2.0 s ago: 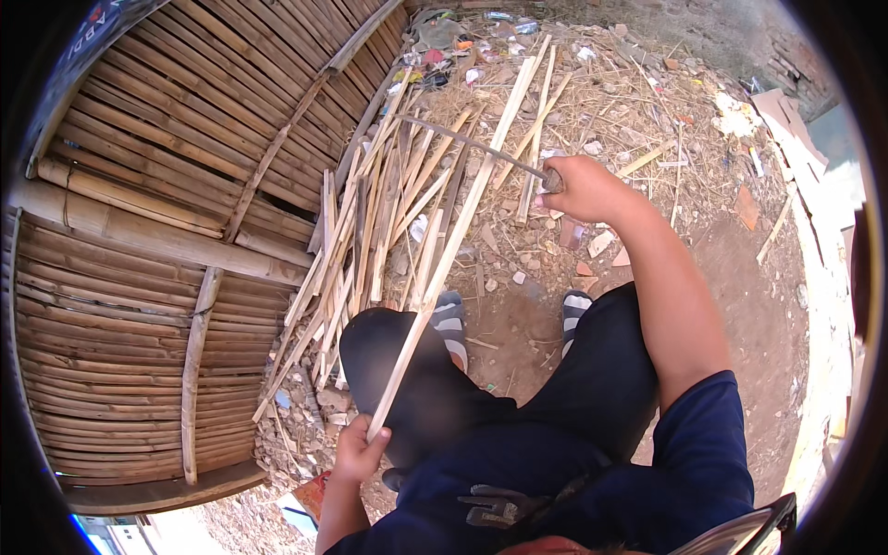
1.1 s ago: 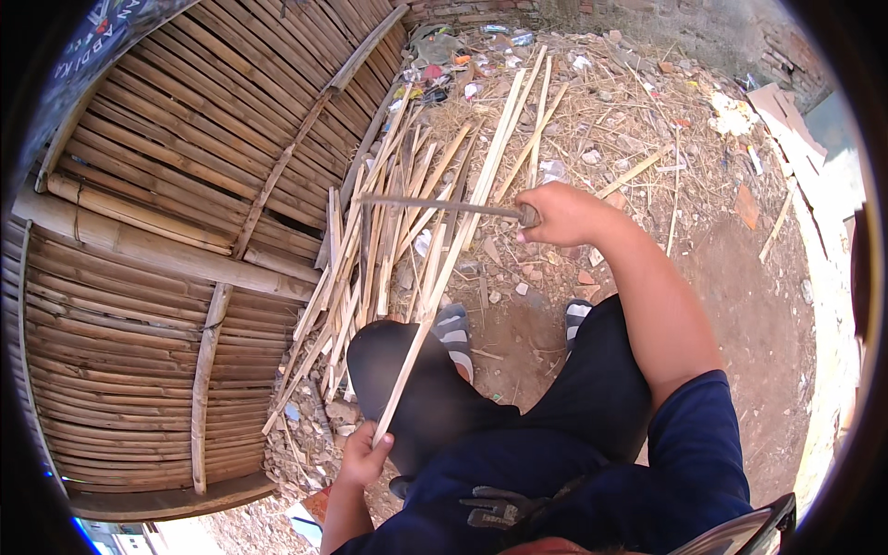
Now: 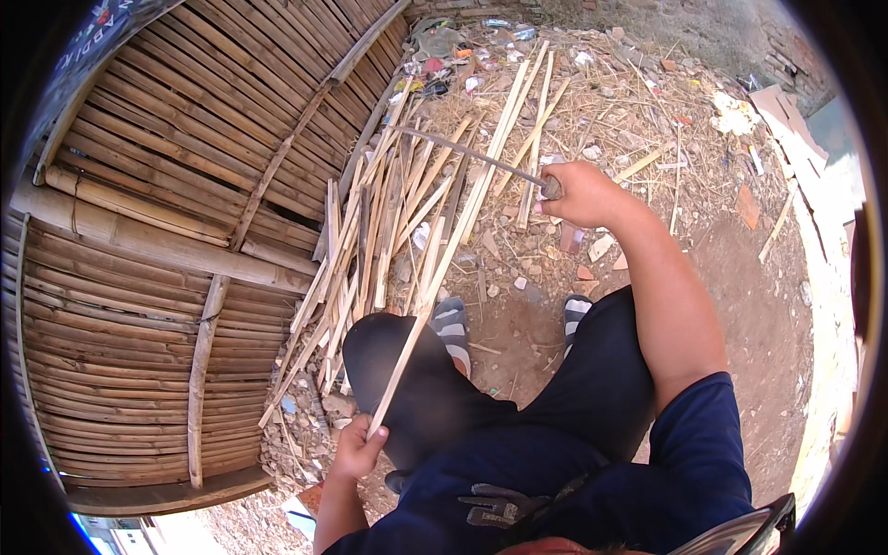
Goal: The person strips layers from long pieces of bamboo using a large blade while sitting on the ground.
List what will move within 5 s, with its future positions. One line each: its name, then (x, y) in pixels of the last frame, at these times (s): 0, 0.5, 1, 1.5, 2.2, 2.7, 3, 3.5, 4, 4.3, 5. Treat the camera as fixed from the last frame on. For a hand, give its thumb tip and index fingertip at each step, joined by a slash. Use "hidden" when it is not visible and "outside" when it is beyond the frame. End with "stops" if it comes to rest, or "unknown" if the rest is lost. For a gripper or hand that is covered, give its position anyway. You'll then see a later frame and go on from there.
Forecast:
long machete with wooden handle: (483, 157) (478, 152) (491, 152) (496, 141) (450, 242) (459, 218) (495, 145) (498, 144) (494, 154) (434, 301) (508, 154)
right hand: (538, 211)/(545, 185) (532, 212)/(541, 190) (539, 213)/(548, 190) (547, 207)/(555, 184) (529, 261)/(529, 232) (534, 252)/(537, 226) (545, 208)/(554, 188) (546, 199)/(553, 178) (540, 214)/(547, 190) (516, 290)/(512, 263) (546, 203)/(555, 182)

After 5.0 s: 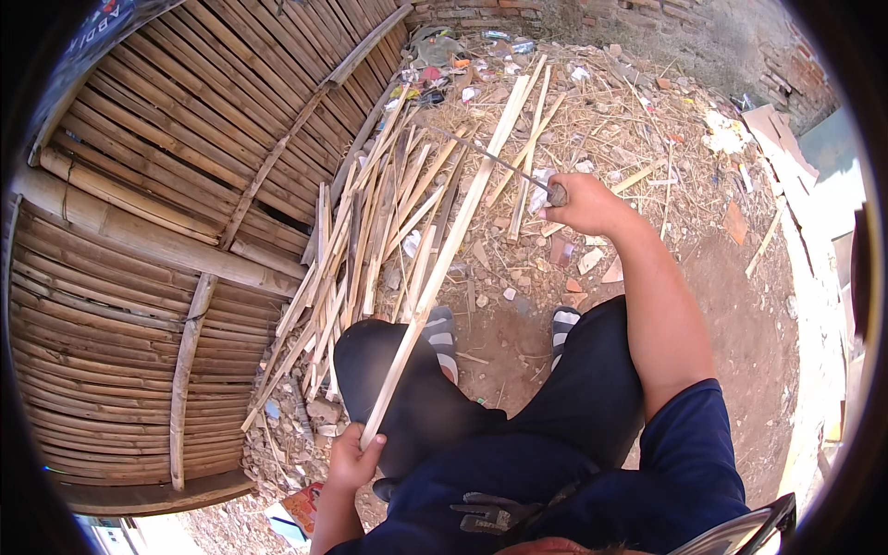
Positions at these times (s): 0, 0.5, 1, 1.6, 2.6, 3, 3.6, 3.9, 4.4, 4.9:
long machete with wooden handle: (506, 165) (484, 178) (486, 170) (486, 168) (492, 168) (520, 160) (507, 162) (435, 284) (427, 301) (426, 308)
right hand: (542, 214)/(551, 194) (543, 231)/(547, 204) (539, 229)/(545, 208) (537, 229)/(546, 204) (536, 229)/(540, 203) (545, 218)/(552, 197) (539, 215)/(546, 188) (517, 290)/(519, 263) (513, 298)/(517, 270) (510, 299)/(510, 267)

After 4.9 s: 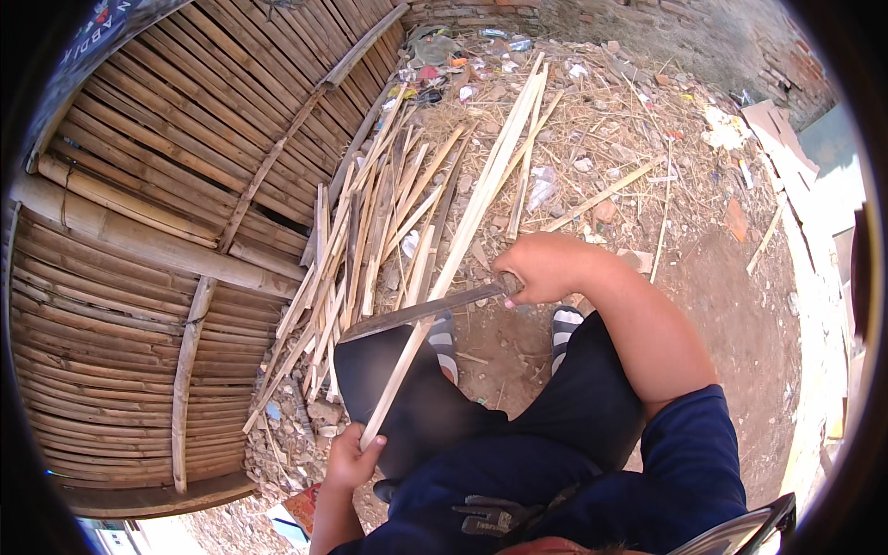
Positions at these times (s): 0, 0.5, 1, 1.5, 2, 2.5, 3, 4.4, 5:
long machete with wooden handle: (427, 308) (426, 314) (423, 319) (431, 293) (435, 274) (443, 248) (463, 224) (456, 271) (410, 268)
long pale bamboo strip: (454, 261) (455, 261) (455, 263) (456, 265) (456, 265) (455, 265) (457, 265) (458, 250) (427, 273)
left hand: (383, 436)/(371, 442) (384, 438)/(371, 442) (384, 437)/(371, 443) (385, 437)/(373, 443) (384, 436)/(373, 440) (385, 437)/(373, 442) (385, 435)/(374, 441) (387, 431)/(376, 437) (380, 459)/(370, 463)
right hand: (511, 299)/(512, 267) (511, 303)/(514, 274) (508, 313)/(511, 284) (511, 303)/(514, 274) (515, 296)/(516, 269) (519, 278)/(521, 252) (528, 265)/(532, 239) (541, 279)/(545, 249) (488, 276)/(491, 249)

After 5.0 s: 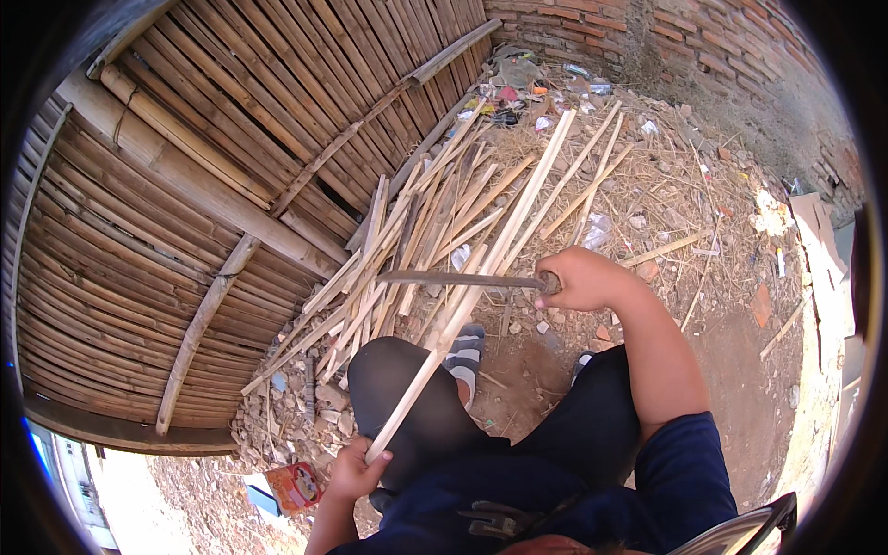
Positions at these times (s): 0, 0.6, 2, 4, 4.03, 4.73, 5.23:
long machete with wooden handle: (469, 280) (448, 221) (515, 198) (549, 219) (577, 220) (492, 250) (529, 226)
long pale bamboo strip: (477, 287) (448, 273) (470, 281) (485, 279) stops
left hand: (389, 454)/(377, 456) (382, 444)/(369, 446) (388, 437)/(376, 440) (394, 427)/(381, 432) stops
right hand: (541, 306)/(547, 280) (507, 273)/(520, 248) (554, 256)/(571, 240) (581, 279)/(592, 261) (582, 275)/(594, 258) (548, 296)/(561, 272) (566, 281)/(579, 261)

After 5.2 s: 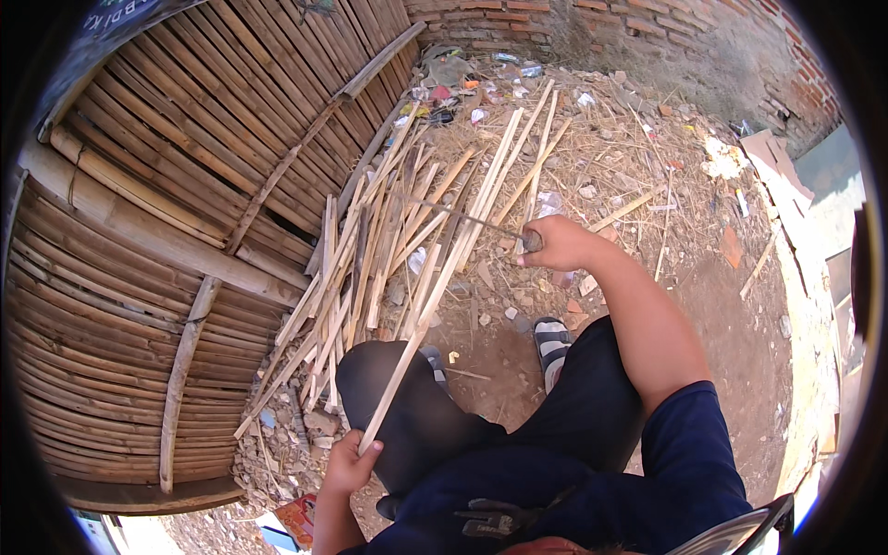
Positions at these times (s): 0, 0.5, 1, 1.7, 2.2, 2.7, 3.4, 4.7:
long machete with wooden handle: (475, 219) (480, 192) (491, 209) (438, 308) (438, 312) (425, 327) (468, 227) (484, 212)
long pale bamboo strip: (443, 282) (441, 283) (440, 279) (445, 280) (459, 293) (452, 282) stops
right hand: (521, 265)/(531, 244) (528, 247)/(541, 230) (531, 257)/(542, 237) (516, 306)/(520, 281) (513, 305)/(516, 280) (504, 317)/(507, 288) (528, 265)/(533, 244) (528, 262)/(534, 232)

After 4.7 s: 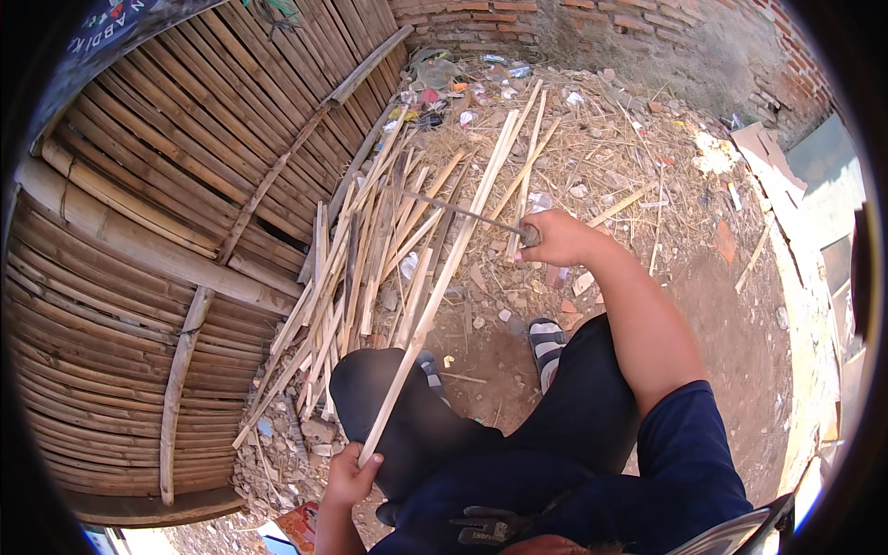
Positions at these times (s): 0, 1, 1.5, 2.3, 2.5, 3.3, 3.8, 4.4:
long machete with wooden handle: (473, 215) (463, 209) (504, 185) (426, 316) (508, 177) (438, 267) (470, 218) (453, 242)
right hand: (519, 264)/(525, 233) (524, 255)/(526, 231) (530, 236)/(541, 219) (499, 301)/(501, 278) (520, 231)/(531, 216) (507, 290)/(508, 265) (517, 264)/(523, 244) (515, 278)/(519, 254)

